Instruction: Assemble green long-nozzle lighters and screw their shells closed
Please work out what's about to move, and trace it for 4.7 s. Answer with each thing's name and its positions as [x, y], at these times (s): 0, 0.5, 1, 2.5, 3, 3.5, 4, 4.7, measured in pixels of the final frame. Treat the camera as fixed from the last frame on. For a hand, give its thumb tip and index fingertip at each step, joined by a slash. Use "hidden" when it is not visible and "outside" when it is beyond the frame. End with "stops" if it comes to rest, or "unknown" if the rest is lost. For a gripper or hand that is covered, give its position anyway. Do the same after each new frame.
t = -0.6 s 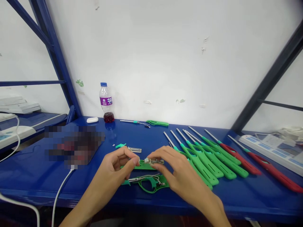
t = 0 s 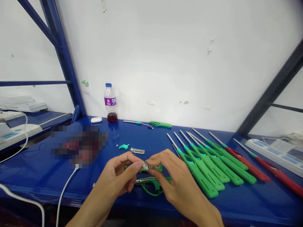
clear gas cartridge: [151, 167] [151, 168] [149, 167] [146, 169] [145, 170] [175, 151] [173, 162] [169, 168]
open green lighter body with metal nozzle: [146, 183] [146, 183] [146, 183] [146, 183] [146, 183] [146, 183] [154, 184] [153, 184]
left hand: [147, 157]/[141, 170] [145, 160]/[141, 172] [144, 157]/[140, 172] [142, 165]/[139, 181] [144, 167]/[141, 180] [151, 165]/[154, 171] [152, 174]/[158, 174] [144, 175]/[154, 181]
right hand: [151, 168]/[148, 171] [153, 170]/[148, 172] [150, 168]/[145, 169] [154, 167]/[145, 167] [155, 169]/[142, 169] [172, 157]/[172, 157] [175, 168]/[175, 171] [165, 176]/[170, 179]

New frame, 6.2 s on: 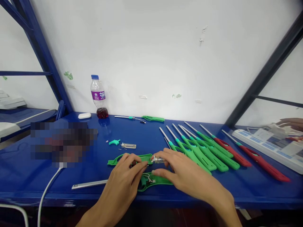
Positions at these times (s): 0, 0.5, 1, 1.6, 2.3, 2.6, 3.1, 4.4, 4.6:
clear gas cartridge: [159, 161] [156, 165] stops
left hand: [143, 165]/[151, 164] [144, 167]/[152, 166] [145, 167]/[150, 167] [144, 167]/[151, 168] [144, 168]/[150, 170] [142, 168]/[149, 172] [140, 168]/[149, 172] [145, 167]/[149, 169] [143, 166]/[148, 169]
right hand: [154, 169]/[152, 166] [154, 166]/[150, 171] [154, 165]/[151, 170] [152, 168]/[150, 173] [152, 167]/[149, 172] [151, 170]/[145, 170] [150, 172]/[143, 165] [154, 166]/[144, 163] [152, 167]/[140, 166]

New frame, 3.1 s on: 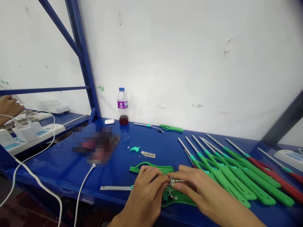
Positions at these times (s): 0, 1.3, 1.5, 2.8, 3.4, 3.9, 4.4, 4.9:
clear gas cartridge: [177, 181] [181, 179] [179, 179] [184, 177] [184, 186] [186, 185] [183, 187] [184, 187]
open green lighter body with metal nozzle: [165, 195] [166, 194] [166, 194] [167, 192] [169, 192] [165, 191] [160, 190] [158, 187]
left hand: [163, 179]/[172, 185] [168, 178]/[173, 182] [166, 177]/[172, 182] [166, 178]/[174, 178] [168, 182]/[176, 186] [156, 181]/[166, 181] [142, 181]/[148, 192] [141, 174]/[145, 186]
right hand: [174, 185]/[165, 177] [178, 180]/[167, 174] [177, 180]/[163, 176] [178, 177]/[173, 177] [180, 186]/[181, 188] [182, 190]/[177, 183] [184, 187]/[179, 188] [185, 192]/[177, 187]

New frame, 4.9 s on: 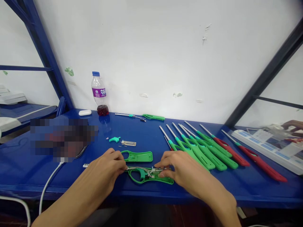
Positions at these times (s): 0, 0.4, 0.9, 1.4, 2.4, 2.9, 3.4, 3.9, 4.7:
clear gas cartridge: [160, 170] [160, 170] [160, 171] [158, 172] [159, 172] [163, 178] [158, 162] [158, 162] [154, 160]
green lighter shell half: [134, 156] [134, 156] [134, 156] [134, 156] [139, 154] [149, 144] [155, 143] [152, 146] [151, 145]
open green lighter body with metal nozzle: [137, 173] [140, 174] [140, 174] [140, 174] [141, 175] [142, 177] [144, 168] stops
left hand: [119, 164]/[123, 175] [132, 173]/[140, 171] [134, 173]/[142, 174] [133, 172]/[142, 174] [131, 172]/[143, 173] [143, 183]/[147, 180] [142, 173]/[149, 164] [142, 169]/[145, 159] [141, 169]/[144, 165]
right hand: [161, 173]/[154, 170] [160, 172]/[154, 172] [160, 170]/[154, 173] [161, 172]/[153, 174] [153, 158]/[150, 156] [164, 148]/[158, 147] [172, 147]/[166, 144] [162, 146]/[158, 143] [158, 157]/[155, 161]

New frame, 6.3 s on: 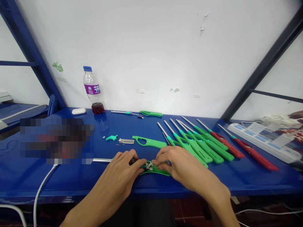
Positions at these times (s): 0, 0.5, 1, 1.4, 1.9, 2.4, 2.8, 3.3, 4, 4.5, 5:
green lighter shell half: [150, 143] [150, 143] [147, 143] [149, 146] [150, 151] stops
left hand: [139, 166]/[147, 163] [139, 165]/[146, 164] [139, 168]/[146, 165] [140, 170]/[145, 170] [139, 170]/[145, 168] [139, 170]/[144, 169] [139, 169]/[144, 169] [135, 174]/[148, 166] [135, 171]/[147, 166] [129, 170]/[145, 162] [133, 170]/[146, 164]
right hand: [162, 164]/[153, 169] [158, 154]/[154, 158] [160, 146]/[156, 149] [166, 148]/[156, 151] [170, 147]/[160, 150] [158, 167]/[154, 168] [159, 163]/[154, 170] [157, 169]/[153, 167] [160, 170]/[157, 170] [159, 167]/[158, 172] [166, 167]/[156, 171]

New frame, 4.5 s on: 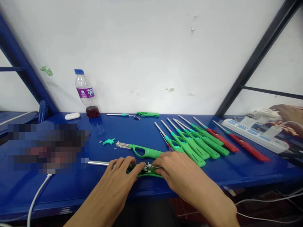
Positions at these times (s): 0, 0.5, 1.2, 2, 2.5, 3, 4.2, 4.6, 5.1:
left hand: [128, 173]/[144, 164] [133, 173]/[145, 166] [128, 175]/[145, 170] [133, 170]/[143, 162] [119, 159]/[126, 156] [123, 161]/[130, 159] [141, 171]/[151, 165] [141, 171]/[151, 165] [142, 171]/[149, 170]
right hand: [158, 168]/[157, 173] [165, 168]/[155, 172] [161, 166]/[157, 174] [159, 169]/[154, 166] [158, 152]/[156, 154] [155, 157]/[153, 148] [162, 167]/[150, 164] [164, 166]/[151, 163] [161, 167]/[158, 171]

